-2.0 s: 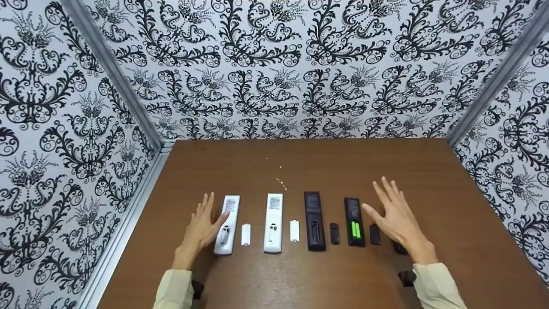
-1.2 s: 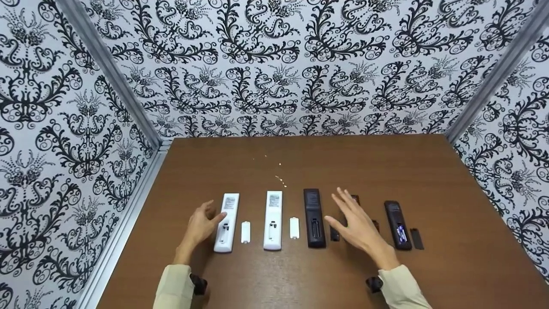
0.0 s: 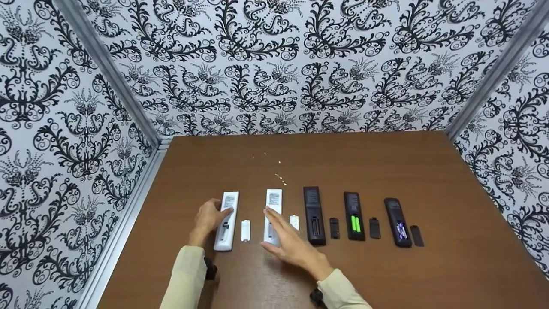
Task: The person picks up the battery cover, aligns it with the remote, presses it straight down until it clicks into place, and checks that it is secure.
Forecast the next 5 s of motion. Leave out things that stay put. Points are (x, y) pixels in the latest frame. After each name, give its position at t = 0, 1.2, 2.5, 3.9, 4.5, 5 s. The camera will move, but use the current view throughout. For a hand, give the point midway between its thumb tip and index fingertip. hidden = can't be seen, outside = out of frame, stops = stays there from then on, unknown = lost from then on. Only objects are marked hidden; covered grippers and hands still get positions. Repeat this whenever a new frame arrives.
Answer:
white battery cover: (245, 230) (245, 230) (243, 230) (233, 229) (228, 230) (225, 229)
right hand: (265, 230) (248, 242) (245, 241) (233, 225) (230, 222) (226, 220)

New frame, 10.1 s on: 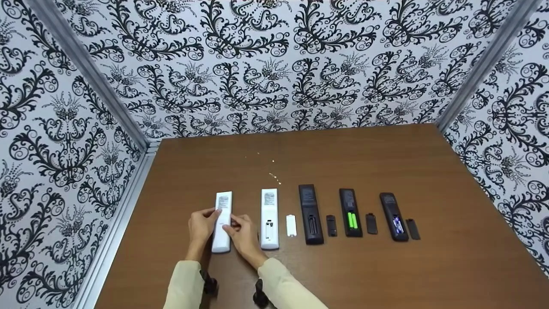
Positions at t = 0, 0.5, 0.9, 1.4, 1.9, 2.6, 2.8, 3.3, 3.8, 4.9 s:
left hand: (219, 212) (218, 213) (219, 211) (238, 209) (252, 209) (267, 207) (269, 208) (272, 212) stops
right hand: (228, 223) (228, 226) (236, 224) (259, 220) (273, 224) (286, 229) (287, 231) (288, 234) (289, 236) (285, 226)

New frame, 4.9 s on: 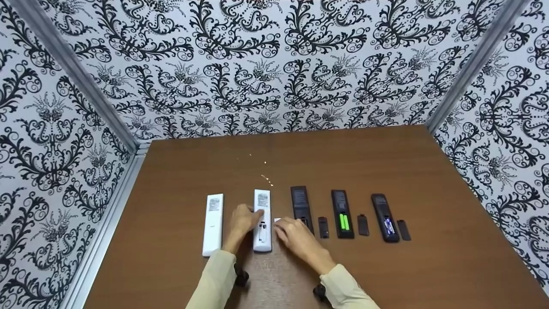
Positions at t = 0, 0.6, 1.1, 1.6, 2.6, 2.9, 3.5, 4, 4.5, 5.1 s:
white battery cover: (278, 223) (280, 222) (276, 225) (267, 228) (261, 231) stops
right hand: (276, 228) (280, 216) (274, 219) (266, 218) (261, 220) (261, 221) (261, 222) (261, 223) (264, 219) (266, 218)

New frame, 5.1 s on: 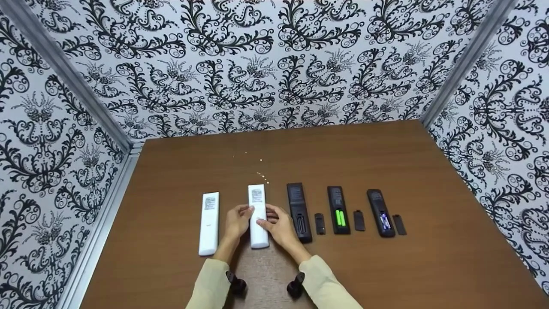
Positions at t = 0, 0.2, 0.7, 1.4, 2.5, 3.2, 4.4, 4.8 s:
left hand: (252, 209) (252, 209) (252, 209) (253, 210) (253, 207) (276, 204) (296, 204) (296, 204)
right hand: (263, 215) (262, 215) (262, 216) (262, 216) (269, 219) (296, 219) (314, 226) (316, 229)

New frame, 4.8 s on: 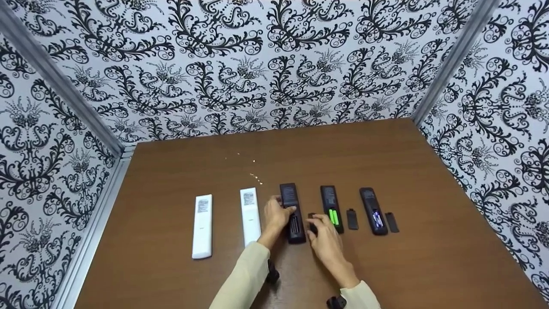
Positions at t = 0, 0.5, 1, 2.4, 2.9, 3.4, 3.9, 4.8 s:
black battery cover: (312, 225) (313, 223) (312, 223) (310, 221) (313, 216) (315, 220) (309, 217) (296, 221)
right hand: (309, 229) (310, 229) (309, 230) (310, 235) (313, 226) (313, 222) (310, 212) (297, 212)

